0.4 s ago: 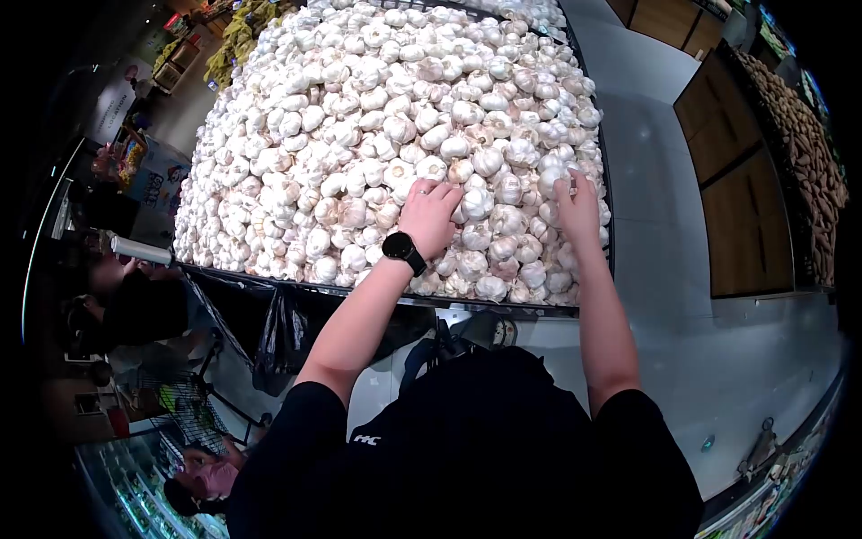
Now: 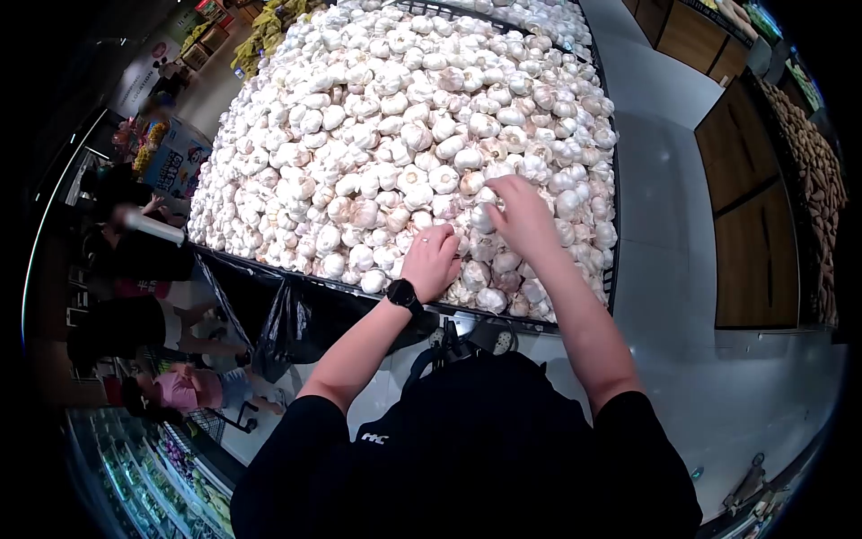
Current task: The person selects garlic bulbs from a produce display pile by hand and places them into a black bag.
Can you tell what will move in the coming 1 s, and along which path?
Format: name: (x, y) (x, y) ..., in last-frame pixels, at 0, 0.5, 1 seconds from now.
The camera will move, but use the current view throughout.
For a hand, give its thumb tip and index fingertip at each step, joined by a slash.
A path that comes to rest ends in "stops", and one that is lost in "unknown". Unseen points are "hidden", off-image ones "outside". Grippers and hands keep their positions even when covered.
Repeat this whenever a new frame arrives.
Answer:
white garlic bulb: (486, 216) (466, 216) (477, 211)
left hand: (457, 262)/(456, 240) (440, 273)/(442, 257) (390, 301)/(389, 289)
right hand: (497, 207)/(499, 187) (466, 214)/(466, 212) (472, 213)/(471, 213)

